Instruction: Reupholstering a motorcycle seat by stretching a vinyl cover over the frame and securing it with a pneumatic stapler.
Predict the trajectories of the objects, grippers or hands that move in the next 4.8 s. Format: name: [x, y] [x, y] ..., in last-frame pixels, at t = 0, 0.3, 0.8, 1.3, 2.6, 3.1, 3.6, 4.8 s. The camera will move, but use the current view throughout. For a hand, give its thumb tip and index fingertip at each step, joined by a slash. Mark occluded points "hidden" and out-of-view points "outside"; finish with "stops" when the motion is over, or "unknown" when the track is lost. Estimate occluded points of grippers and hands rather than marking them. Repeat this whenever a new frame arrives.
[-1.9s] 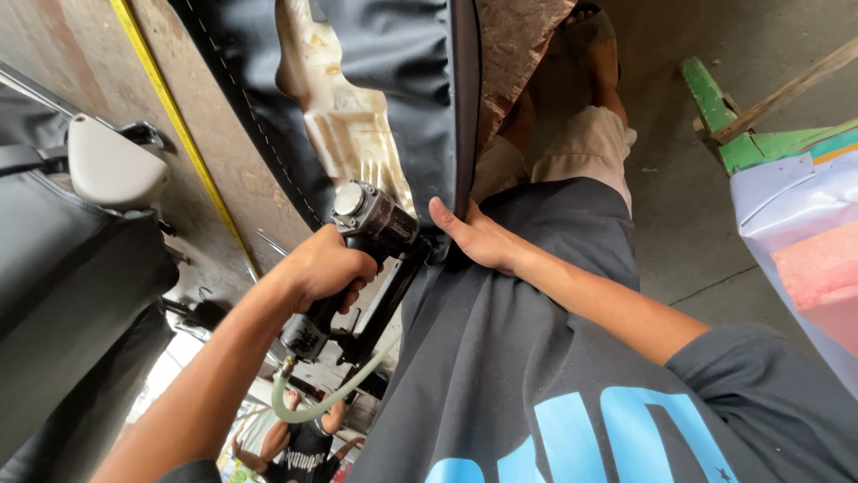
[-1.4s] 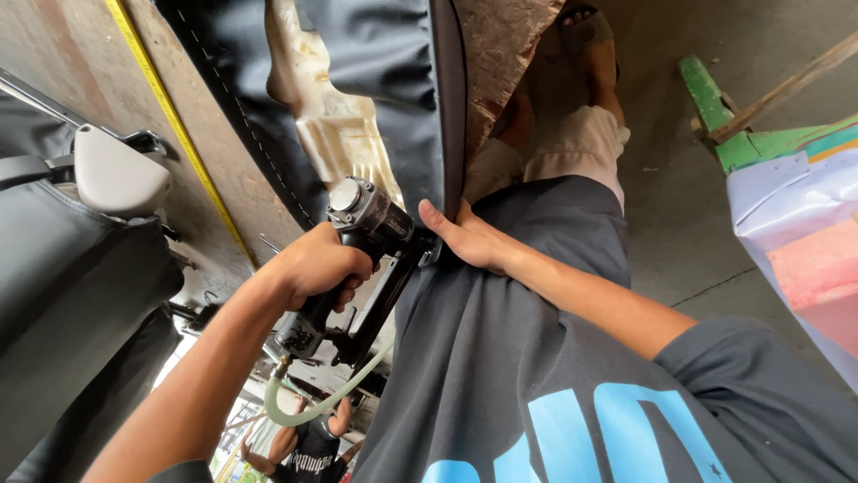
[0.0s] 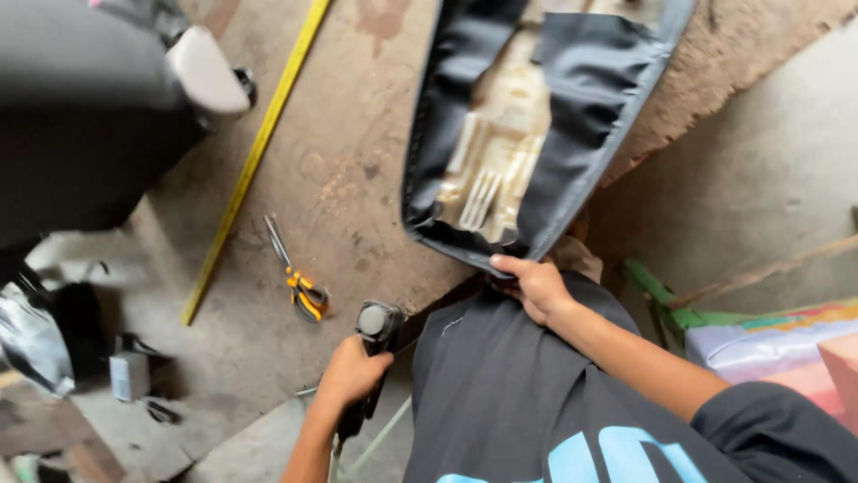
black vinyl motorcycle seat: [530, 94] [485, 123] [470, 98] [464, 96] [531, 72] [547, 73] [492, 102] [542, 115]
pneumatic stapler with air hose: [367, 360] [305, 386] [287, 347] [317, 322] [333, 313] stops
left hand: [385, 361]/[370, 369] [353, 371]/[350, 340] [349, 342]/[335, 309] [377, 331]/[356, 296] unknown
right hand: [492, 260]/[495, 264] [496, 244]/[504, 244] [446, 300]/[454, 288] [410, 255]/[409, 237] [625, 42]/[635, 12] outside outside [613, 55]/[648, 0]

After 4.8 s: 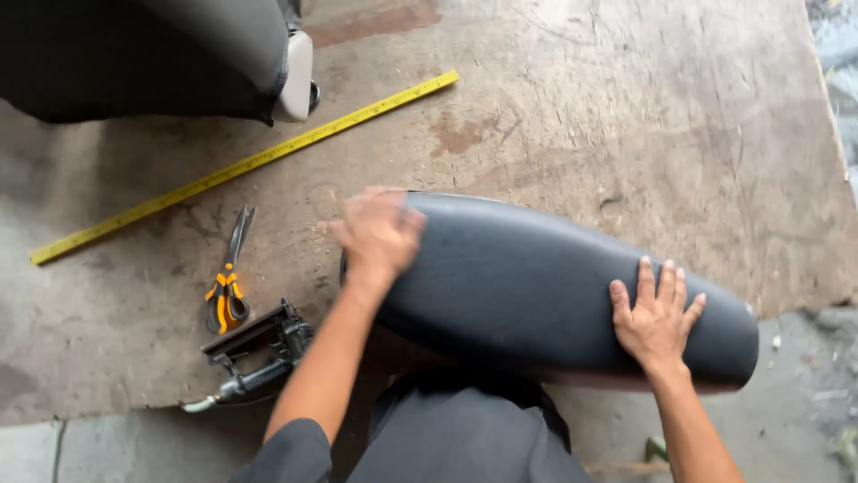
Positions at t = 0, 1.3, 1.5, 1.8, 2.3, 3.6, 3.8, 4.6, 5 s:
black vinyl motorcycle seat: [550, 288] [538, 280] [539, 280] [553, 313] [555, 336] [524, 288] [520, 278] [522, 358] [532, 350]
left hand: [417, 219]/[403, 202] [454, 208]/[449, 197] [461, 216]/[454, 198] [296, 274]/[309, 277] [347, 307]/[329, 275] [462, 262]/[433, 227] [654, 355]/[652, 306] [664, 336]/[608, 313] [663, 326]/[633, 300]
right hand: [615, 283]/[644, 263] [663, 253]/[655, 275] [658, 252]/[649, 274] [704, 298]/[687, 294] [776, 340]/[777, 336] [699, 287]/[703, 312] [689, 278]/[683, 297] [675, 346]/[644, 346] [677, 309]/[682, 299]

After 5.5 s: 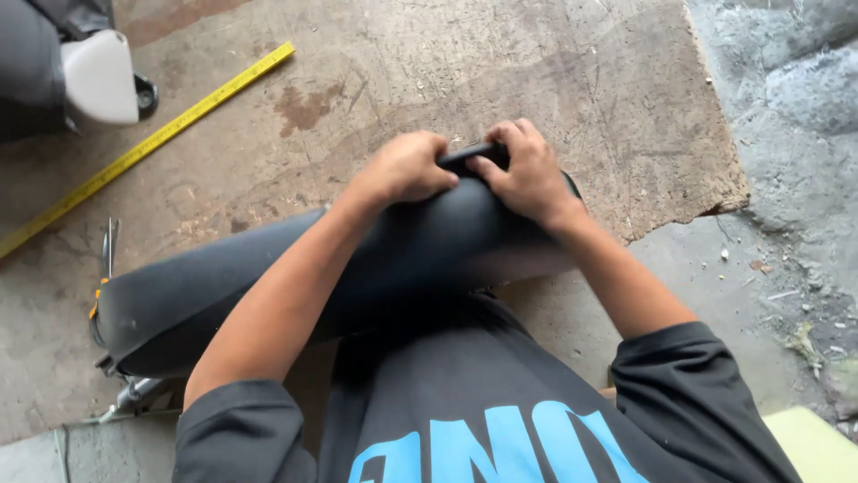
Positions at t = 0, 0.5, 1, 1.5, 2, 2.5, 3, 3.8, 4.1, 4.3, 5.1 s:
black vinyl motorcycle seat: [342, 268] [362, 201] [360, 192] [361, 182] [348, 204] [332, 177] [327, 188] [306, 281] [302, 292] [308, 297] [291, 288]
left hand: [455, 182]/[442, 168] [405, 106]/[399, 107] [411, 85]/[404, 99] [411, 129]/[400, 102] [422, 97]/[412, 108] [415, 94]/[412, 117] [430, 105]/[416, 127] [408, 239]/[398, 221] [403, 253]/[395, 228] [392, 258]/[382, 238] [344, 237]/[351, 231]
right hand: [474, 167]/[488, 142] [412, 235]/[430, 191] [399, 160]/[419, 120] [415, 98]/[417, 94] [424, 96]/[433, 110] [420, 98]/[444, 136] [431, 119]/[449, 153] [422, 242]/[410, 249] [415, 264]/[411, 249] [408, 252]/[423, 243] [387, 241]/[418, 233]

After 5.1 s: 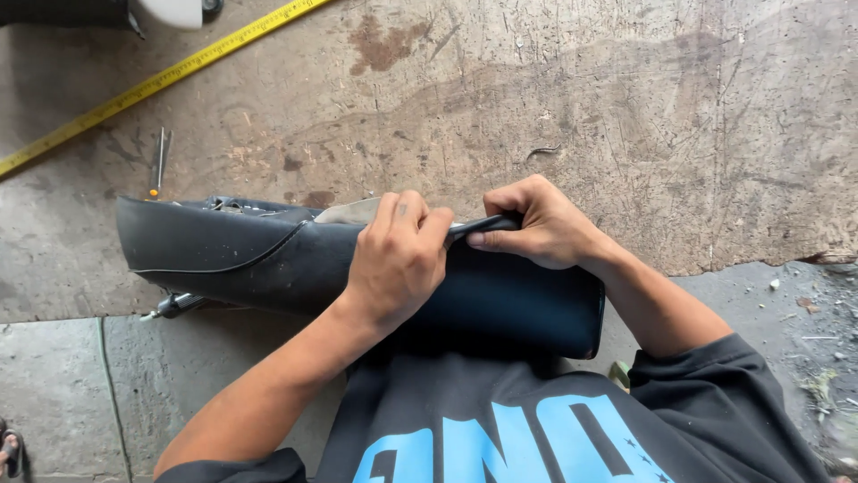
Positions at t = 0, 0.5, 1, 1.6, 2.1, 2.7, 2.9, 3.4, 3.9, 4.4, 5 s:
black vinyl motorcycle seat: [362, 275] [360, 278] [356, 263] [348, 260] [350, 251] [351, 226] [345, 238] [396, 184] [376, 181] [410, 200] [404, 146]
left hand: [428, 231]/[438, 228] [434, 225]/[439, 226] [502, 245]/[477, 233] [568, 280]/[525, 237] [584, 265]/[550, 231] [462, 210]/[428, 164] [387, 229]/[353, 183] [473, 278]/[459, 233] [294, 245]/[320, 244] [344, 193]/[397, 168] [375, 249]/[408, 244]
right hand: [470, 242]/[506, 240] [471, 228]/[503, 232] [476, 223]/[513, 232] [505, 233]/[502, 250] [490, 225]/[509, 237] [475, 213]/[500, 225] [485, 223]/[504, 238] [492, 200]/[501, 213] [475, 206]/[473, 221] [498, 206]/[481, 214] [435, 281]/[457, 286]

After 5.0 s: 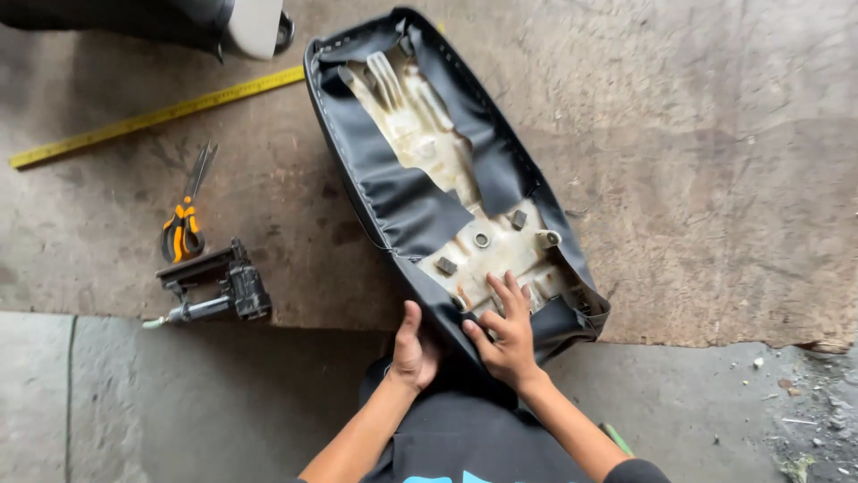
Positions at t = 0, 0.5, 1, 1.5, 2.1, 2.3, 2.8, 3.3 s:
black vinyl motorcycle seat: [453, 195] [437, 201] [439, 205] [455, 217] [449, 220] [456, 220] [460, 222] [444, 217]
pneumatic stapler with air hose: [217, 284] [206, 286] [226, 278] [375, 364] [454, 346] [460, 347] [454, 355] [356, 394]
left hand: [418, 287]/[440, 285] [276, 307]/[240, 274] [224, 317]/[219, 276] [388, 393]/[371, 390] [452, 369]/[445, 369] [458, 372]/[452, 372] [463, 384]/[451, 379] [363, 413]/[362, 409]
right hand: [465, 324]/[485, 332] [437, 329]/[461, 327] [441, 325]/[468, 330] [447, 319]/[466, 322] [449, 321]/[454, 306] [455, 319]/[456, 300] [457, 318]/[467, 316] [398, 302]/[416, 287]

